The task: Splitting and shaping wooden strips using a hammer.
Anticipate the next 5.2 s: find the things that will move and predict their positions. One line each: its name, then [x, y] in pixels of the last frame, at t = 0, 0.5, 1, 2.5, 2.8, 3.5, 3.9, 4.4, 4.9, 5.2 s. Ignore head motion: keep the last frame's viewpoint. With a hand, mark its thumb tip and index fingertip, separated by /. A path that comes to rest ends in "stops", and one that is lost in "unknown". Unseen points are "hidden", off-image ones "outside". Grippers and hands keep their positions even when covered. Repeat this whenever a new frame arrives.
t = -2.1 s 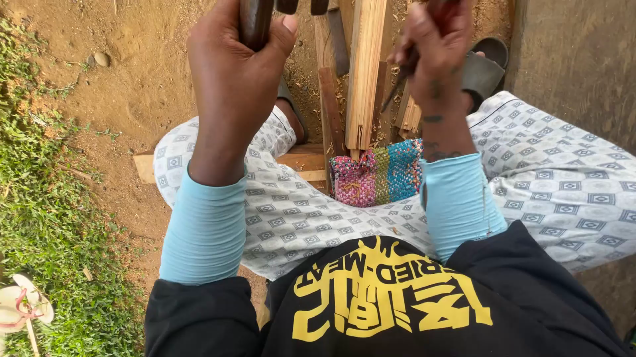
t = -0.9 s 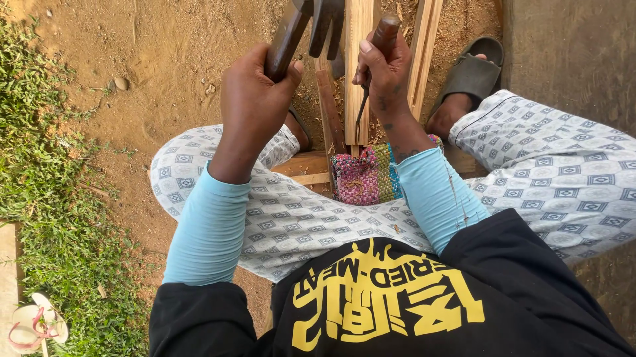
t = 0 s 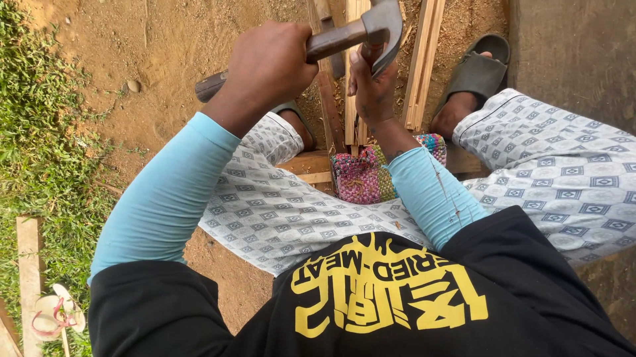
claw hammer with dark wooden handle: [328, 44] [321, 43] [311, 40] [315, 50] [318, 58] [321, 78] [319, 75] stops
chisel with red-brown handle: [368, 67] [369, 97] [363, 79] [363, 94] [364, 89] [364, 89] [365, 86] [366, 82] [365, 84] [362, 97]
left hand: [308, 61]/[304, 53] [304, 68]/[300, 59] [295, 68]/[289, 62] [302, 75]/[292, 69] [300, 80]/[290, 74] [303, 96]/[292, 89] [304, 93]/[293, 86] [303, 92]/[295, 83] [304, 93]/[294, 81] [304, 96]/[294, 87]
right hand: [354, 55]/[359, 64] [364, 53]/[365, 63] [373, 55]/[359, 37] [347, 82]/[355, 53] [342, 90]/[350, 78] [345, 92]/[350, 92] [356, 80]/[360, 63] [355, 68]/[361, 43] [358, 71]/[385, 28] [355, 76]/[387, 35]

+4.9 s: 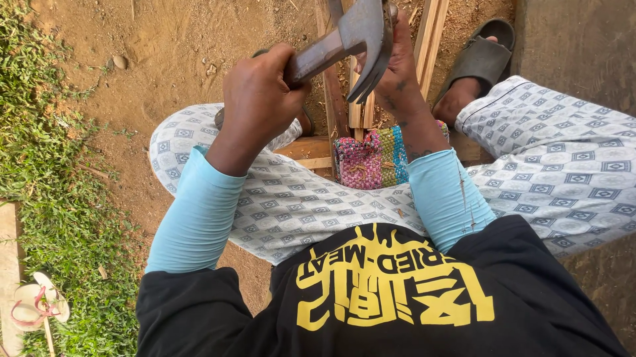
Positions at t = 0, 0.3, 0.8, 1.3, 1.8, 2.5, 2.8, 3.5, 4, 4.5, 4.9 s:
claw hammer with dark wooden handle: [318, 57] [318, 60] [327, 61] [320, 48] [315, 48] [305, 39] [307, 41] [320, 24] [319, 21] [313, 30] [309, 34]
chisel with red-brown handle: [370, 71] [366, 85] [367, 83] [365, 64] [365, 84] [397, 60] [384, 62] [366, 58] [367, 86] [396, 68] [405, 83]
left hand: [307, 80]/[296, 67] [307, 83]/[296, 73] [309, 79]/[297, 71] [303, 72]/[296, 61] [299, 72]/[293, 60] [301, 67]/[291, 64] [301, 71]/[291, 66] [303, 51]/[296, 41] [314, 40]/[305, 17] [306, 48]/[299, 26] [308, 53]/[302, 27]
right hand: [362, 57]/[393, 12] [359, 63]/[395, 19] [352, 66]/[359, 52] [347, 67]/[354, 46] [349, 67]/[356, 42] [386, 53]/[391, 39] [376, 53]/[381, 39] [354, 35]/[359, 35] [355, 67]/[357, 65] [392, 41]/[393, 42] [386, 76]/[394, 54]

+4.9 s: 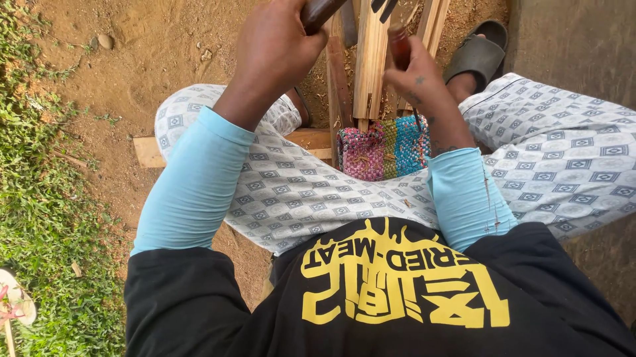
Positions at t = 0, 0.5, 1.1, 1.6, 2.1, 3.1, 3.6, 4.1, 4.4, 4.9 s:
claw hammer with dark wooden handle: [321, 12] [318, 12] [314, 14] [317, 9] [317, 10] [350, 27] [349, 16] [345, 20] [347, 31] [347, 40]
chisel with red-brown handle: [406, 74] [389, 84] [404, 70] [395, 63] [394, 62] [384, 54] [383, 67] [378, 72] [377, 63] [371, 78]
left hand: [319, 32]/[314, 4] [321, 29]/[311, 7] [321, 27]/[310, 5] [318, 31]/[310, 10] [319, 27]/[313, 5] [327, 47]/[323, 33] [330, 37]/[323, 28] [327, 44]/[317, 37] [322, 50]/[316, 42] [320, 66]/[317, 57]
right hand: [388, 67]/[398, 45] [369, 100]/[391, 80] [388, 66]/[393, 58] [392, 56]/[397, 33] [391, 60]/[391, 37] [366, 42]/[376, 46] [370, 33]/[380, 42] [369, 35]/[370, 28] [364, 44]/[365, 34] [358, 42]/[369, 25]

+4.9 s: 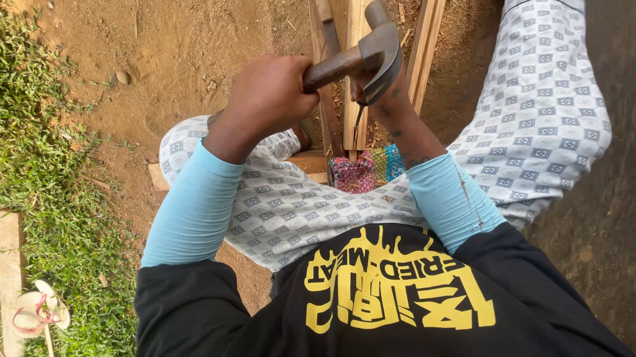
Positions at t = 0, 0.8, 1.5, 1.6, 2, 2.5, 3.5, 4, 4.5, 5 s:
claw hammer with dark wooden handle: [333, 68] [329, 55] [317, 36] [310, 28] [292, 12] [279, 8] [290, 26] [295, 28] [315, 43] [316, 53]
chisel with red-brown handle: [362, 99] [363, 102] [377, 88] [375, 93] [374, 117] [375, 112] [396, 55] [388, 54] [377, 61] [383, 58]
left hand: [309, 93]/[307, 85] [317, 82]/[305, 72] [312, 62]/[298, 61] [312, 51]/[292, 52] [286, 56]/[281, 51] [286, 54]/[275, 51] [291, 60]/[285, 54] [295, 64]/[283, 66] [309, 75]/[293, 75] [311, 81]/[291, 82]
right hand: [346, 67]/[356, 51] [351, 87]/[362, 73] [355, 94]/[379, 63] [351, 112]/[381, 64] [362, 136]/[377, 81] [361, 127]/[375, 83] [377, 45]/[388, 50] [372, 54]/[387, 41] [350, 62]/[365, 67] [362, 55]/[372, 61]

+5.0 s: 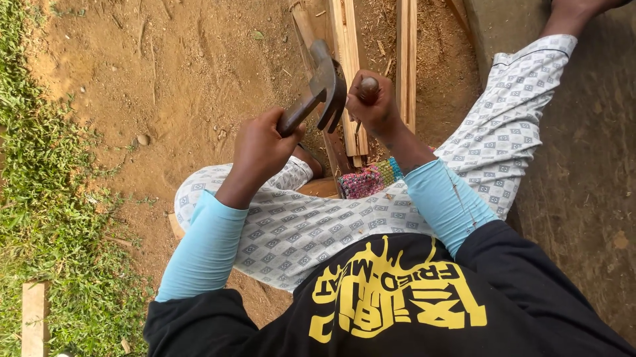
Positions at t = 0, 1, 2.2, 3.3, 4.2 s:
claw hammer with dark wooden handle: [306, 104] [327, 111] [312, 100] [317, 114] [324, 121]
chisel with red-brown handle: [366, 97] [363, 129] [379, 134] [370, 133] hidden
left hand: [304, 127]/[288, 131] [310, 127]/[300, 120] [304, 125]/[290, 119] [306, 131]/[293, 127] [310, 132]/[296, 128]
right hand: [347, 98]/[356, 101] [340, 110]/[352, 103] [355, 131]/[365, 139] [348, 132]/[353, 136] [338, 128]/[342, 124]

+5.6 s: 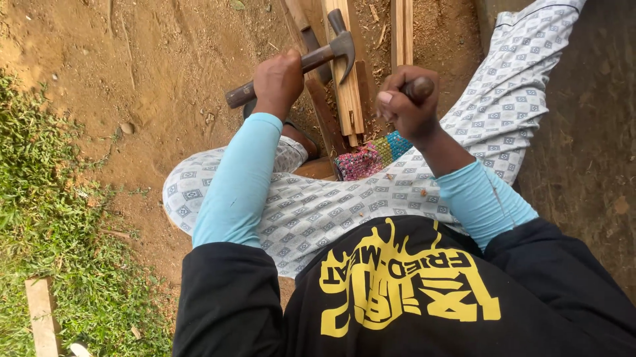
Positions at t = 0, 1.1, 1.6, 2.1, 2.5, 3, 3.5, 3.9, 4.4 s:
chisel with red-brown handle: [409, 95] [368, 92] [369, 83] [362, 81] [354, 84] [367, 70] [360, 73] stops
right hand: [387, 94]/[398, 100] [343, 93]/[357, 99] [344, 82]/[356, 91] [340, 77]/[355, 80] [335, 69]/[349, 73] [346, 69]/[361, 75] [340, 71]/[355, 75] stops

